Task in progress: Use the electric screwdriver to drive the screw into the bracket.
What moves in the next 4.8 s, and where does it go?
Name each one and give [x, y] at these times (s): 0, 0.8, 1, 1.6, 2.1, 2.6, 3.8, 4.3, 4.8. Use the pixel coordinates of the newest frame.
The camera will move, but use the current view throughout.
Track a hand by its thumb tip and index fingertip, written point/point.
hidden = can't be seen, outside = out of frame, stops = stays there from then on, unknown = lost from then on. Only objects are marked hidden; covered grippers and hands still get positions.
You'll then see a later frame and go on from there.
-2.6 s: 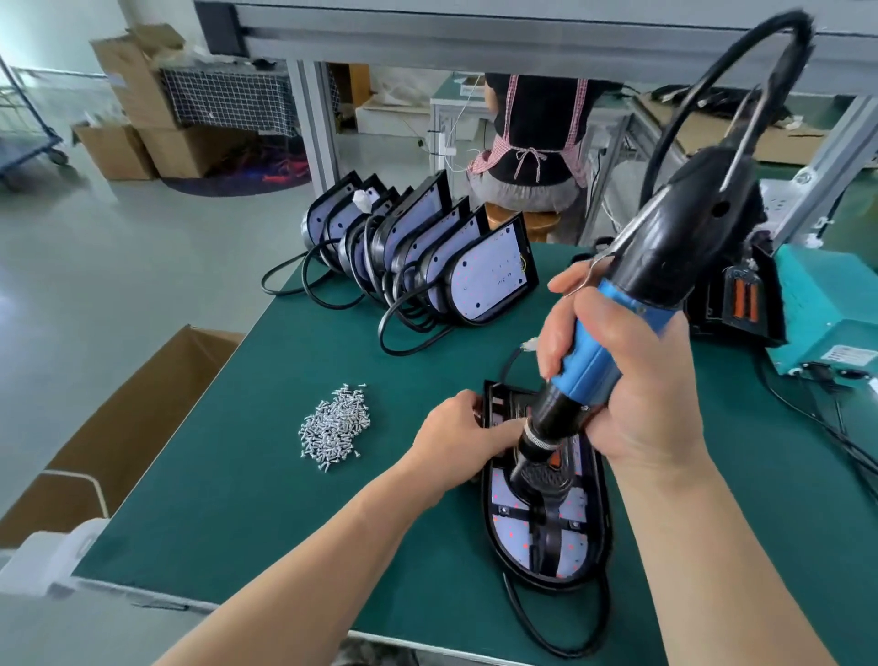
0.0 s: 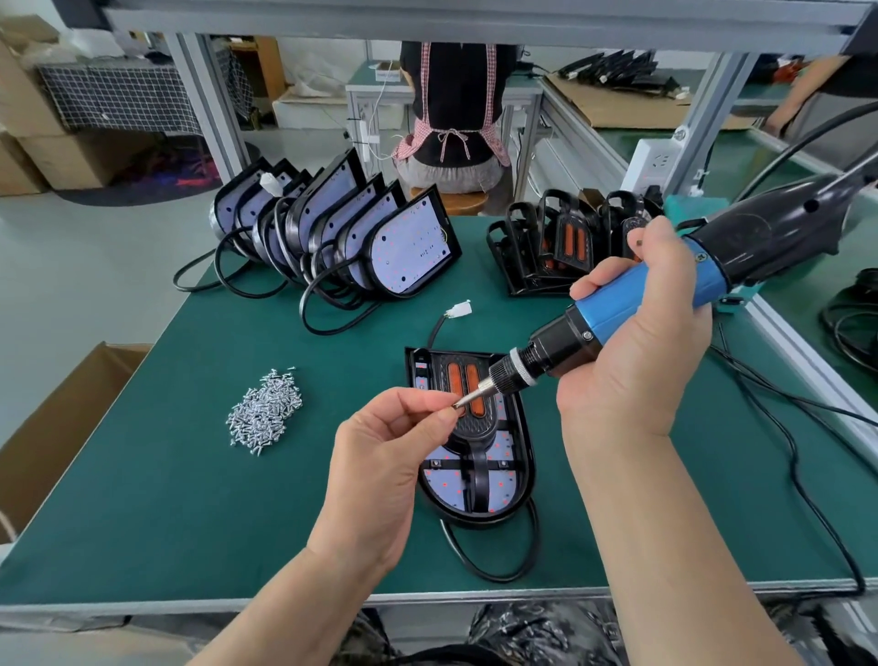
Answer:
blue and black electric screwdriver: [652, 291] [572, 210] [519, 207] [491, 216] [479, 219] [458, 224] [636, 289] [605, 336] [617, 339]
assembled lamp with bracket and cable: [469, 437] [472, 435] [468, 434] [466, 435] [466, 434] [465, 433] [464, 431] [460, 432] [452, 424]
small silver screw: [454, 406] [439, 349] [425, 353] [420, 357] [418, 361] [418, 365] hidden hidden hidden
left hand: [455, 415]/[457, 398] [456, 380]/[414, 359] [453, 383]/[429, 369] [452, 379]/[430, 366] [452, 379]/[432, 369] [455, 382]/[433, 371] [452, 382]/[431, 363] [429, 370]/[426, 366] [409, 368]/[418, 368]
right hand: [640, 226]/[630, 244] [545, 168]/[554, 187] [490, 175]/[500, 193] [459, 187]/[470, 203] [445, 192]/[457, 211] [418, 212]/[428, 228] [624, 235]/[621, 262] [592, 312]/[619, 334] [539, 397]/[529, 380]

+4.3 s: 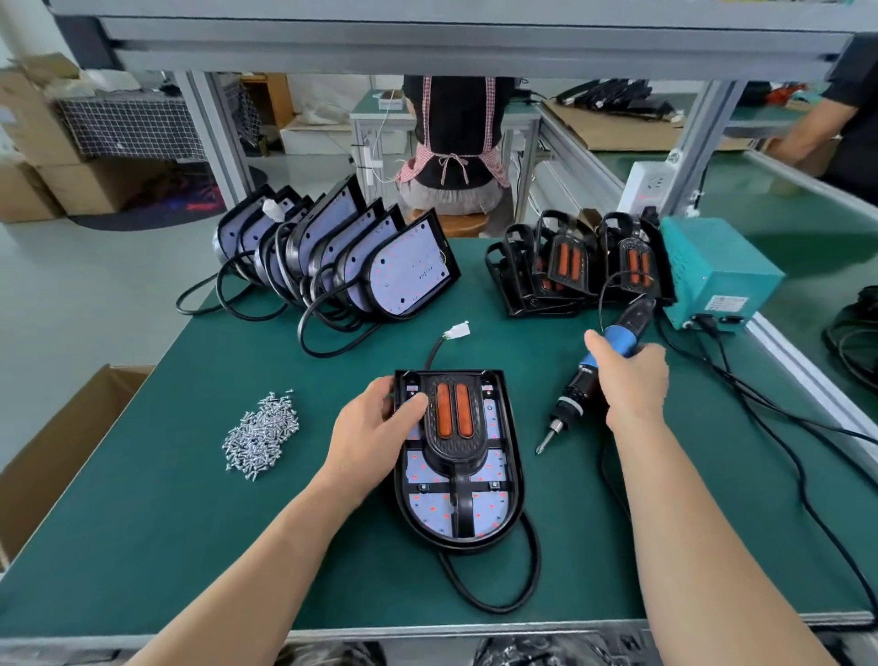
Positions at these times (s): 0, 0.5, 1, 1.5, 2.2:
assembled lamp with bracket and cable: [457, 456] [450, 448] [434, 419] [451, 434] [450, 418]
left hand: [425, 393]/[423, 389] [406, 391]/[415, 391] [375, 381]/[380, 403] [382, 351]/[404, 370] [401, 389]/[428, 386]
right hand: [591, 332]/[618, 354] [537, 420]/[526, 403] [513, 446]/[495, 445] [459, 429]/[468, 396] [463, 415]/[471, 378]

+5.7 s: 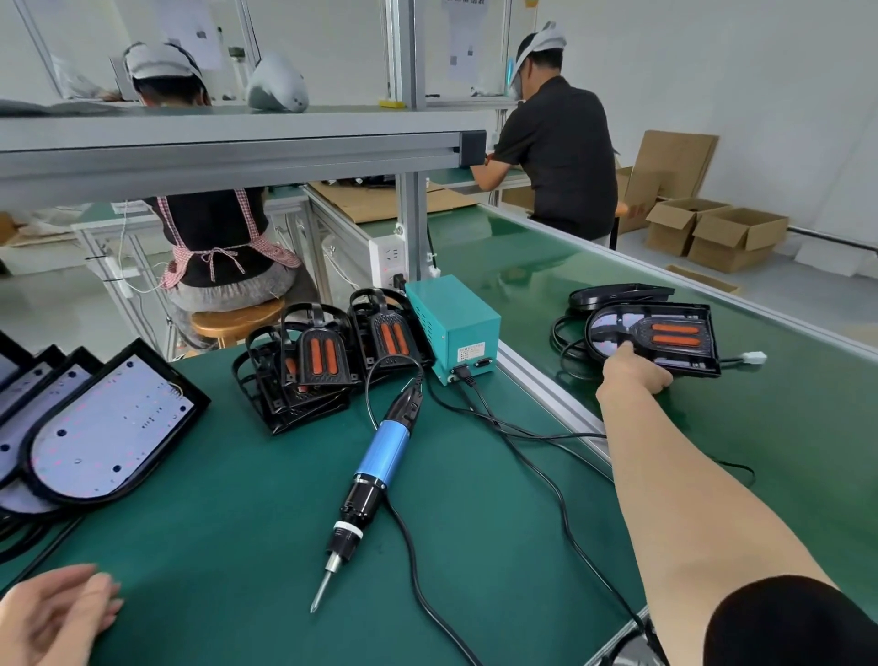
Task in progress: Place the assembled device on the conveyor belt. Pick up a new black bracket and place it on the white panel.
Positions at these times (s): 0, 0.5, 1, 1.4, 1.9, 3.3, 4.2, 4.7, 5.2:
black bracket with orange strips: [392, 334] [392, 334] [392, 334] [381, 315] [380, 285] [204, 587] [224, 540] [215, 527] [255, 510]
white panel with black rim and cable: [110, 426] [110, 426] [110, 426] [110, 426] [110, 426] [111, 426] [169, 443] [148, 537] [226, 591]

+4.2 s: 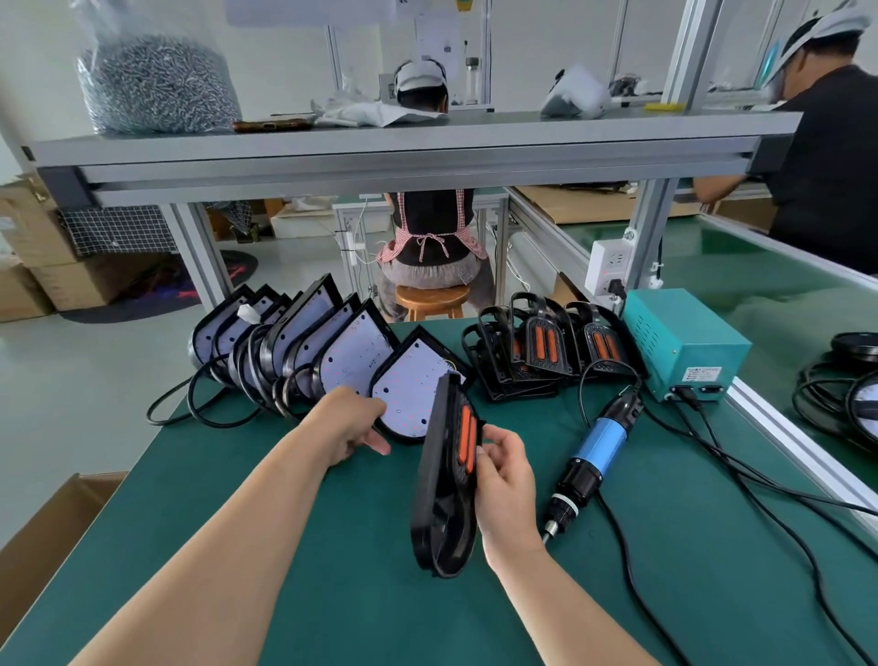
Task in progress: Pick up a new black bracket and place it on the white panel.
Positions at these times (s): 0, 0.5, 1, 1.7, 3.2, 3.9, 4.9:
black bracket with orange strips: [447, 474] [444, 461] [469, 459] [464, 478] [454, 487] [457, 485] [458, 501]
white panel with black rim and cable: [416, 384] [409, 450] [459, 513] [461, 508] [452, 502] [456, 500] [456, 516]
small silver screw: hidden hidden hidden hidden [199, 498] [215, 489] hidden
left hand: [368, 412]/[362, 422] [380, 529]/[394, 551] [419, 568]/[426, 631] [397, 480]/[415, 470] [358, 445]/[370, 422] [197, 502]/[203, 495] [237, 460]/[243, 459]
right hand: [476, 448]/[471, 431] [485, 442]/[487, 420] [510, 420]/[507, 396] [511, 444]/[508, 424] [407, 565]/[413, 478] [405, 566]/[416, 479] [404, 580]/[435, 477]

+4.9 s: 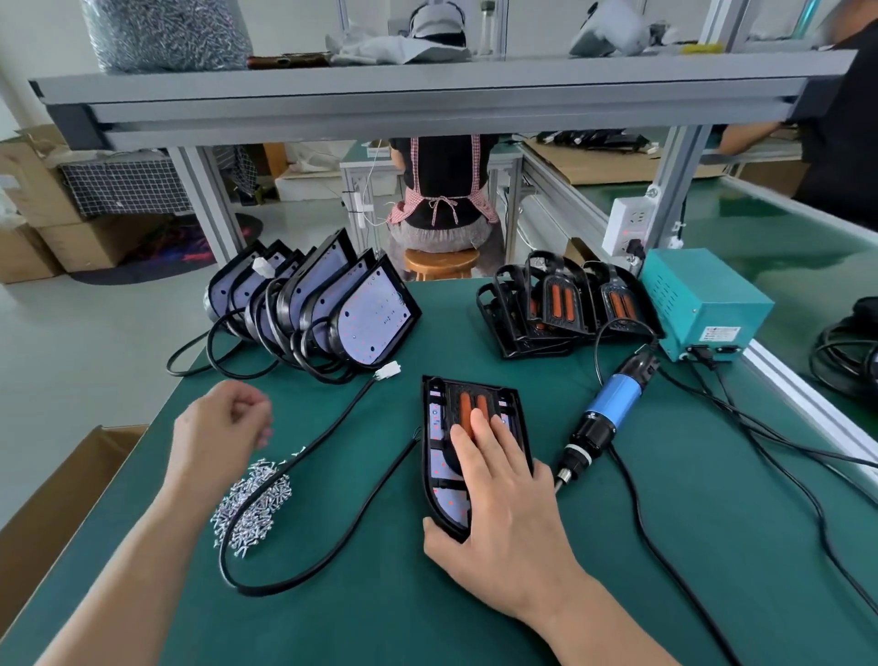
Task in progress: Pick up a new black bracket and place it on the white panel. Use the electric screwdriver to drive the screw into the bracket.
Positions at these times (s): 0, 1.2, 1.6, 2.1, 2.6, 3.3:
blue and black electric screwdriver: [613, 401] [613, 401] [613, 401] [613, 401] [611, 397] [656, 365]
left hand: [260, 408]/[266, 407] [461, 413]/[463, 409] [465, 408]/[469, 411] [470, 413]/[470, 418] [456, 409]/[478, 403] [434, 425]/[454, 422]
right hand: [425, 519]/[453, 427] [428, 525]/[449, 423] [432, 526]/[451, 419] [442, 523]/[433, 423] [576, 395]/[657, 358] [664, 316]/[630, 327]

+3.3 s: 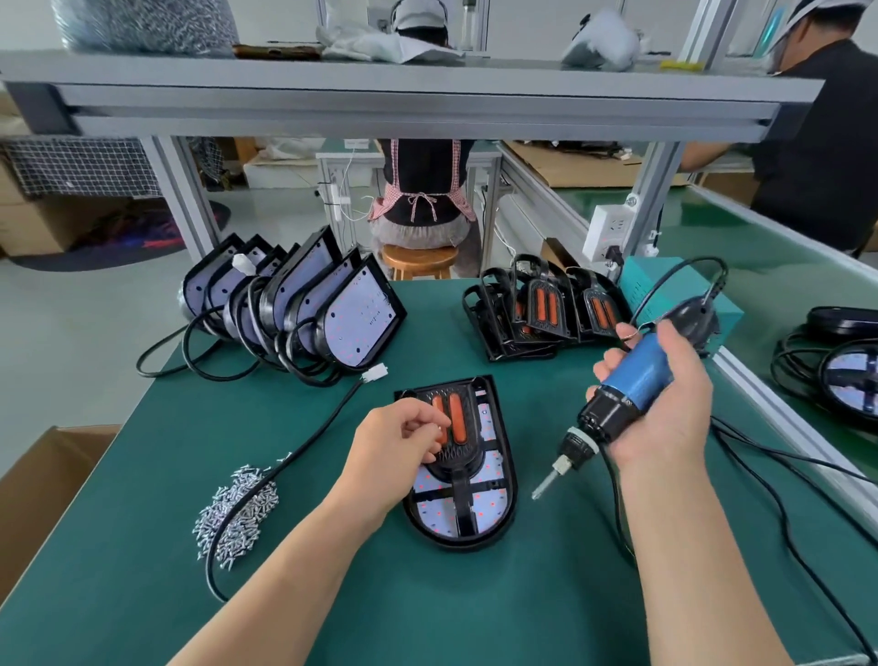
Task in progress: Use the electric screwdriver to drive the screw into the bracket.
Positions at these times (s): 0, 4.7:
blue and black electric screwdriver: [642, 373] [607, 289]
left hand: [425, 430]/[446, 428] [451, 412]/[402, 363]
right hand: [650, 326]/[617, 336] [583, 243]/[594, 255]

